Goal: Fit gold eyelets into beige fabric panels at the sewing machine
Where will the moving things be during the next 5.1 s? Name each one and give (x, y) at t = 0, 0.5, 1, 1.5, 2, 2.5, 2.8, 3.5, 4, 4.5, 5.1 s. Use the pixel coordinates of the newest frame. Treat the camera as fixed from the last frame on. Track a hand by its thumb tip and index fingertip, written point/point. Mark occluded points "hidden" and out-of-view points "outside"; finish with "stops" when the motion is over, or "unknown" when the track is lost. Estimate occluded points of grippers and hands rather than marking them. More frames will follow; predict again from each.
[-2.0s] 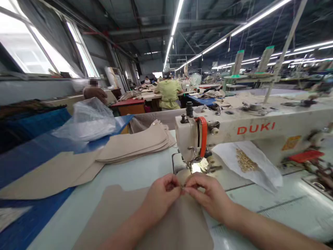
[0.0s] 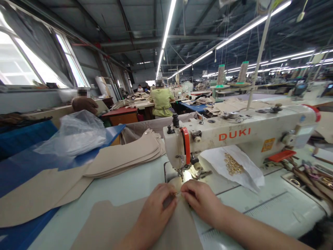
beige fabric panel: (133, 228) (133, 228) (134, 242) (134, 242) (137, 238) (137, 230) (138, 229) (138, 228) (136, 231) (139, 225) (145, 208)
left hand: (176, 200)/(178, 196) (173, 214)/(174, 191) (177, 196)/(181, 202) (177, 195)/(180, 201) (178, 194)/(181, 200) (179, 194)/(181, 200) (180, 194)/(182, 200) (181, 194)/(183, 198) (181, 194)/(184, 197) (181, 193)/(186, 194) (180, 181)/(185, 180)
right hand: (185, 195)/(183, 199) (186, 195)/(183, 198) (183, 195)/(184, 197) (187, 190)/(185, 193) (193, 215)/(190, 211) (185, 221)/(190, 220) (187, 222)/(188, 220) (186, 222)/(189, 220) (186, 213)/(186, 210) (185, 206)/(187, 204) (187, 190)/(186, 190)

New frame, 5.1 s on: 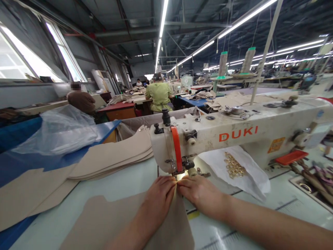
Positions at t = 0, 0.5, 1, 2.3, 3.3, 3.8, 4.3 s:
beige fabric panel: (130, 221) (130, 221) (127, 231) (132, 221) outside (60, 140) (111, 153)
left hand: (174, 186)/(180, 185) (174, 184)/(179, 184) (173, 188)/(178, 182) (172, 191)/(177, 182) outside/(160, 249) (59, 164)/(78, 143) (118, 168)/(112, 156)
right hand: (181, 196)/(181, 195) (183, 195)/(180, 193) (181, 205)/(180, 201) (180, 201)/(180, 200) (174, 228)/(171, 225) (174, 222)/(167, 218) (176, 219)/(168, 221)

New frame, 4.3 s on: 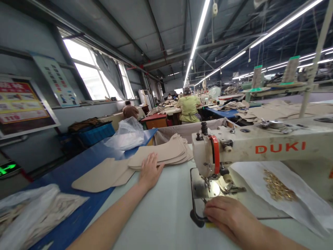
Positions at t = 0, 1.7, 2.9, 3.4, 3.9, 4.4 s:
beige fabric panel: (101, 175) outside outside (167, 203) stops
small beige fabric strip: hidden hidden hidden (42, 209) (210, 207) (207, 196)
left hand: (160, 164)/(155, 155) outside/(213, 239) outside (40, 202)/(40, 204) (212, 214)/(212, 216) (207, 198)/(208, 197)
right hand: (210, 216)/(202, 217) (213, 231)/(200, 217) (212, 231)/(202, 216) (209, 227)/(199, 216) (212, 206)/(209, 214) (213, 196)/(209, 196)

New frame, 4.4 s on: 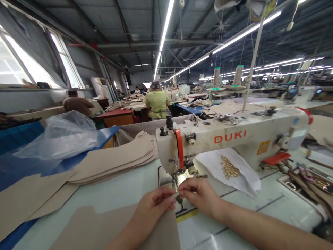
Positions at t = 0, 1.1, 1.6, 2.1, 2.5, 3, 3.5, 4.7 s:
small gold ring: hidden hidden hidden (208, 168) (189, 186) (179, 193) (174, 194) (174, 199)
left hand: (175, 198)/(176, 195) (170, 198)/(171, 199) (171, 198)/(172, 199) (171, 198)/(173, 202) (169, 199)/(173, 202) (169, 202)/(172, 205) (166, 199)/(168, 206) (170, 200)/(170, 205)
right hand: (181, 193)/(176, 195) (215, 159)/(218, 157) (220, 158)/(219, 160) (209, 167)/(209, 168) (194, 188)/(194, 185) (186, 197)/(178, 196) (178, 198)/(173, 192) (180, 197)/(173, 198)

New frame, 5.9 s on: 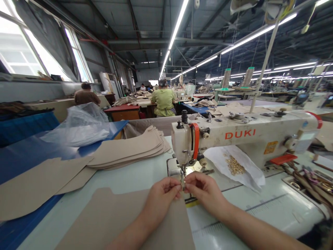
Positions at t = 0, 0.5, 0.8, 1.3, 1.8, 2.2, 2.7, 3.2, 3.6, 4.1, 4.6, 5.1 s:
beige fabric panel: (127, 219) (127, 219) (127, 219) (127, 219) (127, 219) (127, 219) (127, 219) (127, 219) (127, 219) (127, 219) (127, 219) (138, 229)
small gold ring: (185, 187) (184, 190) (183, 190) (182, 193) hidden hidden hidden hidden hidden (178, 188) (175, 191) hidden
left hand: (182, 187)/(181, 188) (184, 185)/(183, 185) (186, 191)/(180, 192) (180, 196)/(178, 195) (182, 192)/(179, 193) (183, 192)/(180, 189) (179, 192)/(180, 191) (180, 189)/(184, 192) (180, 190)/(184, 194) (176, 191)/(177, 185) (174, 198)/(177, 186) (179, 190)/(182, 196)
right hand: (185, 187)/(183, 187) (184, 186)/(185, 186) (183, 188)/(184, 189) (184, 195)/(186, 197) (185, 191)/(187, 192) (186, 192)/(188, 193) (183, 191)/(183, 193) (185, 190)/(182, 193) (187, 190)/(185, 194) (189, 190)/(187, 196) (186, 190)/(183, 193) (185, 188)/(185, 194)

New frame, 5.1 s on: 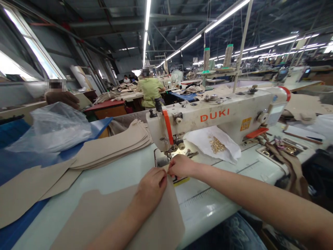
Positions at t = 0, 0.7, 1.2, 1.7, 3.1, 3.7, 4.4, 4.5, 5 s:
beige fabric panel: (125, 215) (125, 214) (125, 213) (124, 209) (123, 208) (122, 212) (130, 197) stops
left hand: (164, 176)/(168, 180) (165, 175)/(168, 179) (165, 175)/(169, 179) (165, 175)/(168, 179) (167, 173)/(170, 178) (165, 177)/(171, 177) (168, 166)/(174, 165) (168, 165)/(174, 165) (168, 163)/(172, 162)
right hand: (171, 173)/(171, 178) (175, 177)/(173, 178) (181, 183)/(178, 181) (172, 192)/(175, 188) (171, 192)/(175, 191) (171, 187)/(173, 186) (174, 175)/(176, 174) (175, 174)/(176, 173) (174, 170)/(174, 170)

